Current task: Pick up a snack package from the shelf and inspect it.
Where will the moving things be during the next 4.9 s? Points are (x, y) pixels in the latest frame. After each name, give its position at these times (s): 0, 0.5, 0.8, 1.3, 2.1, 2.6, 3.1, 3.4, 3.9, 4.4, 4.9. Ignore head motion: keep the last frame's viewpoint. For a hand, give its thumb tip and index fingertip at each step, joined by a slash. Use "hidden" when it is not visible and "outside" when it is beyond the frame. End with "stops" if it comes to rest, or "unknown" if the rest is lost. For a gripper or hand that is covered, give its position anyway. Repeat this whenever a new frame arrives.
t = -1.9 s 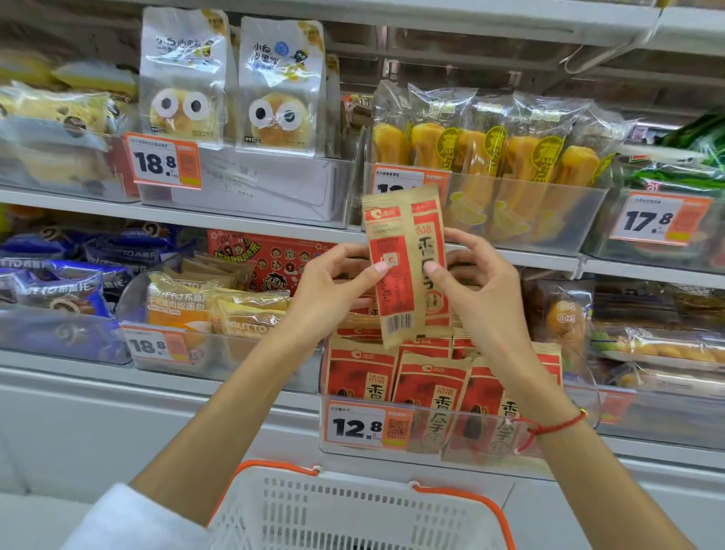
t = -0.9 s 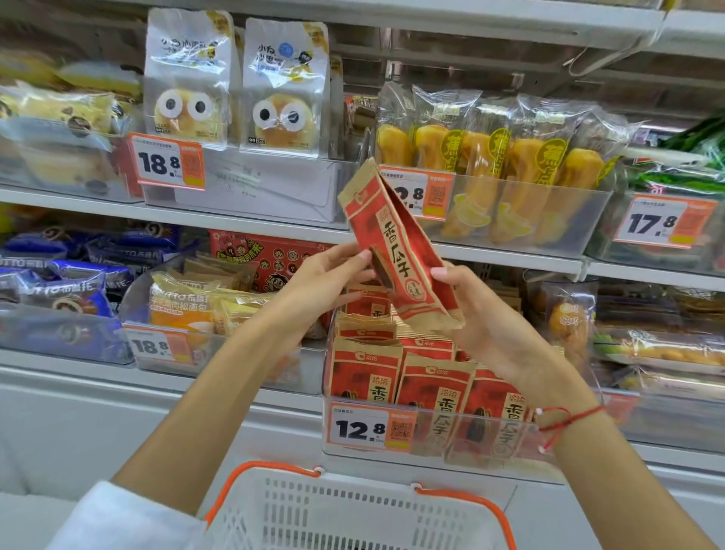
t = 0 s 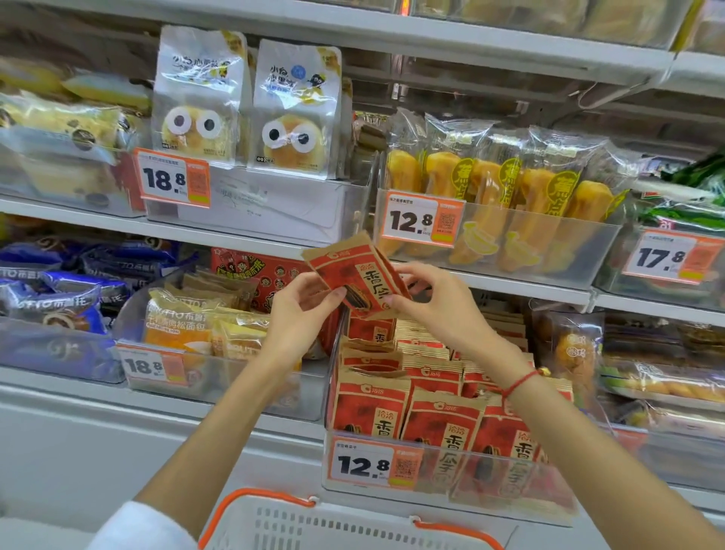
red and tan sunflower seed packet: (358, 278) (349, 283) (372, 307) (370, 327) (366, 342) (362, 334) (368, 339) (368, 339) (368, 339) (368, 339) hidden
red and tan sunflower seed packet: hidden hidden hidden hidden hidden hidden (373, 302) (373, 320) (372, 318) (373, 322) (376, 303)
left hand: (344, 290)/(340, 277) (335, 290)/(330, 279) (357, 304)/(355, 293) (360, 309)/(362, 304) (363, 321)/(365, 316) (355, 316)/(359, 309) (359, 291)/(364, 290) (359, 312)/(361, 314) (362, 300)/(358, 292) (360, 314)/(359, 311) (366, 293)/(366, 276)
right hand: (382, 297)/(383, 273) (367, 302)/(369, 287) (378, 330)/(378, 313) (382, 316)/(382, 317) (379, 331)/(375, 325) (374, 350)/(373, 336) (389, 311)/(379, 310) (383, 320)/(373, 297) (382, 321)/(381, 320) (387, 318)/(386, 318) (400, 281)/(397, 281)

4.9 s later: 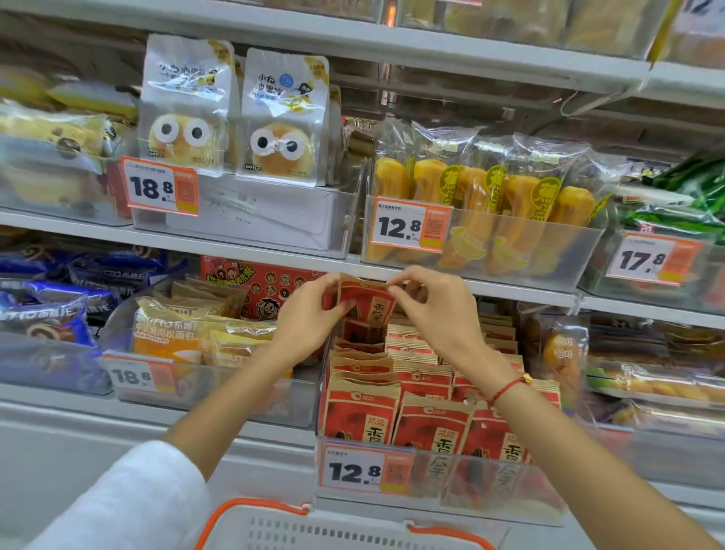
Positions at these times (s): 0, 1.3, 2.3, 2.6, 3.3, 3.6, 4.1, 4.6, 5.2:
red and tan sunflower seed packet: (366, 308) (406, 319) (384, 298) (398, 295) (427, 320) (428, 325) (410, 286) (408, 314) (406, 291)
left hand: (355, 298)/(355, 282) (388, 312)/(385, 285) (405, 287)/(368, 256) (399, 284)/(390, 265) (390, 289)/(405, 283) (408, 306)/(409, 286) (396, 279)/(379, 259) (376, 290)/(382, 285) (387, 271)/(383, 249)
right hand: (388, 287)/(386, 287) (427, 301)/(420, 293) (389, 337)/(390, 297) (395, 340)/(392, 299) (450, 286)/(454, 275) (459, 282)/(462, 274) (387, 329)/(428, 271) (436, 308)/(392, 317) (427, 287)/(431, 270)

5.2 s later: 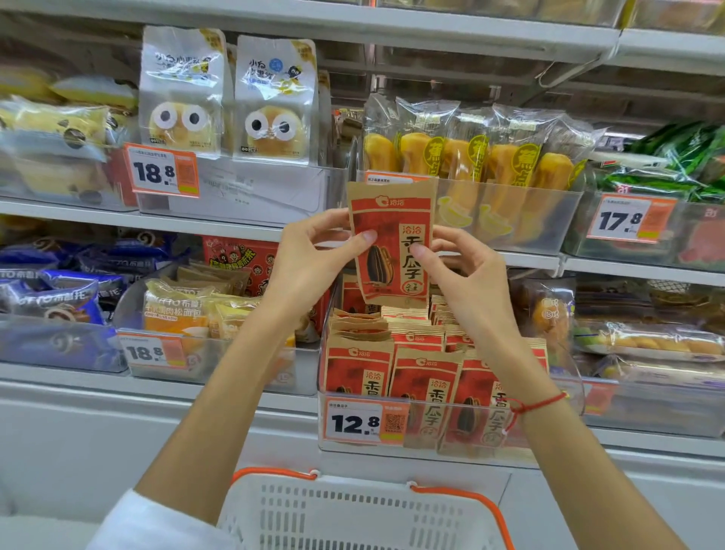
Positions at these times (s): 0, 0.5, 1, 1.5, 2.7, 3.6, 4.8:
red and tan sunflower seed packet: (392, 244) (345, 265) (353, 275) (358, 300) (358, 310) (358, 310) hidden
red and tan sunflower seed packet: hidden hidden hidden hidden hidden (362, 283) (395, 273)
left hand: (375, 230)/(371, 212) (332, 266)/(327, 253) (334, 257)/(332, 252) (344, 287)/(346, 282) (348, 284)/(341, 287) (345, 264)/(351, 260) (377, 259)/(378, 241)
right hand: (413, 243)/(416, 228) (361, 264)/(360, 255) (368, 272)/(368, 272) (372, 284)/(365, 283) (378, 302)/(361, 292) (378, 290)/(388, 281) (412, 253)/(411, 242)

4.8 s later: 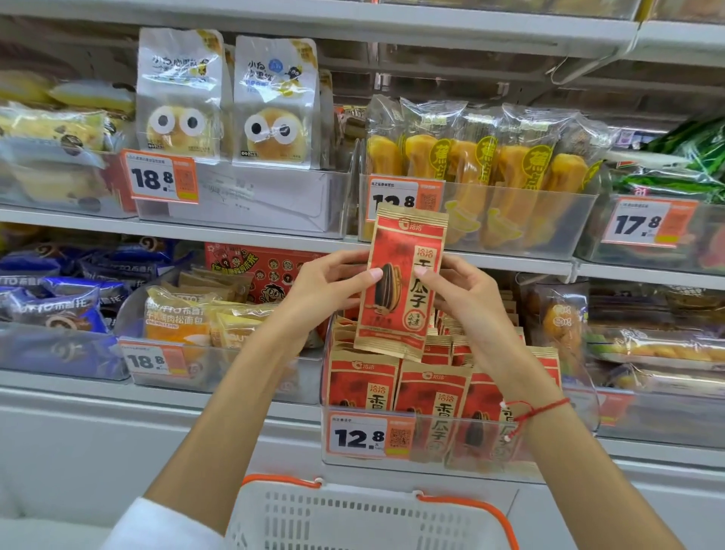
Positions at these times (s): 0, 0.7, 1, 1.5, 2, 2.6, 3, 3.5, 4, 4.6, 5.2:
red and tan sunflower seed packet: (400, 282) (421, 288) (417, 279) (409, 250) (391, 241) (411, 252) (423, 276) (447, 285) (418, 257) (403, 269) (336, 266)
left hand: (381, 269)/(382, 250) (406, 285)/(403, 270) (405, 273)/(400, 258) (395, 255)/(385, 242) (420, 246)/(388, 238) (400, 257)/(391, 239) (396, 265)/(406, 245) (423, 265)/(432, 251) (393, 246)/(390, 235) (375, 260)/(372, 234) (309, 268)/(296, 270)
right hand: (417, 262)/(417, 250) (450, 261)/(439, 261) (428, 275)/(427, 260) (426, 280)/(421, 252) (405, 282)/(416, 246) (393, 309)/(444, 241) (442, 257)/(454, 242) (474, 241)/(483, 221) (450, 251)/(459, 235) (421, 296)/(402, 271) (377, 272)/(362, 262)

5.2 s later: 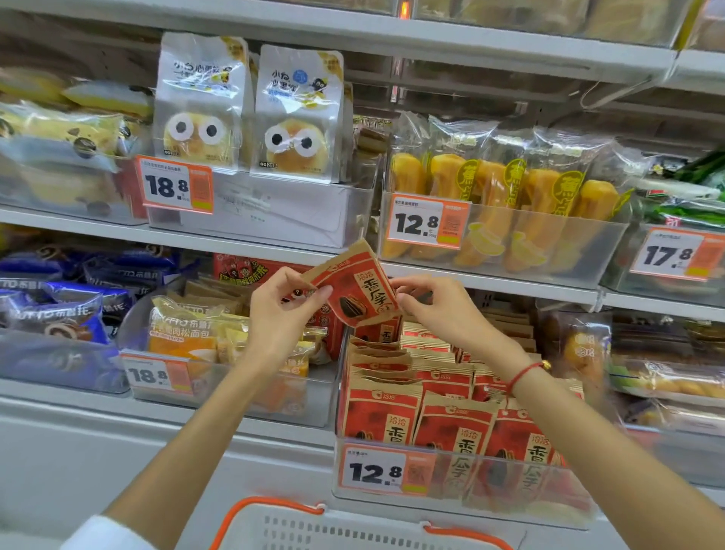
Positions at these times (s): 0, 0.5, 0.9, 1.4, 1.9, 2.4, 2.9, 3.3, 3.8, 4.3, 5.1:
red and tan sunflower seed packet: (356, 287) (341, 286) (374, 304) (378, 314) (377, 319) (377, 318) hidden hidden hidden hidden hidden
red and tan sunflower seed packet: (451, 443) (451, 443) (451, 443) (451, 443) (451, 443) (451, 443) (451, 443) (451, 443) (451, 443) (457, 421) (451, 393)
left hand: (328, 288)/(315, 290) (316, 291)/(305, 292) (348, 301)/(339, 302) (361, 314)/(358, 303) (366, 301)/(368, 300) (362, 306)/(362, 314) (405, 343)/(411, 332) (406, 404)/(420, 367) (402, 384)/(401, 374) (444, 420)/(424, 384) (427, 401)/(421, 366)
right hand: (398, 294)/(381, 283) (392, 323)/(383, 312) (392, 331)/(378, 330) (400, 312)/(402, 285) (395, 311)/(385, 313) (389, 321)/(388, 309) (432, 351)/(416, 349) (458, 409)/(455, 385) (458, 404)/(459, 367) (473, 379)/(473, 370) (460, 412)/(472, 379)

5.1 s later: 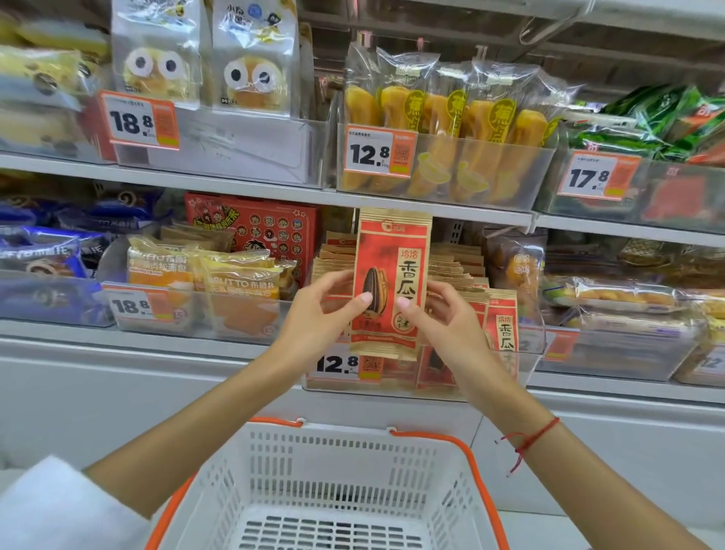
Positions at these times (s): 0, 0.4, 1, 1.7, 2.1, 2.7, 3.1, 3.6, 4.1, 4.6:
red and tan sunflower seed packet: (391, 284) (371, 292) (385, 286) (416, 326) (385, 288) (404, 286) (395, 279) (393, 300) (398, 336) (397, 335)
left hand: (370, 288)/(367, 265) (376, 305)/(350, 286) (390, 296)/(386, 275) (394, 326)/(404, 307) (376, 288)/(369, 276) (379, 290)/(384, 272) (386, 287)/(377, 266) (369, 268)/(359, 246) (384, 292)/(381, 287) (374, 282)/(373, 275)
right hand: (397, 296)/(411, 275) (382, 310)/(394, 279) (363, 333)/(398, 276) (435, 276)/(445, 264) (369, 324)/(410, 251) (441, 311)/(396, 286) (435, 280)/(422, 263) (419, 297)/(421, 295) (413, 305)/(411, 284) (394, 279)/(385, 274)

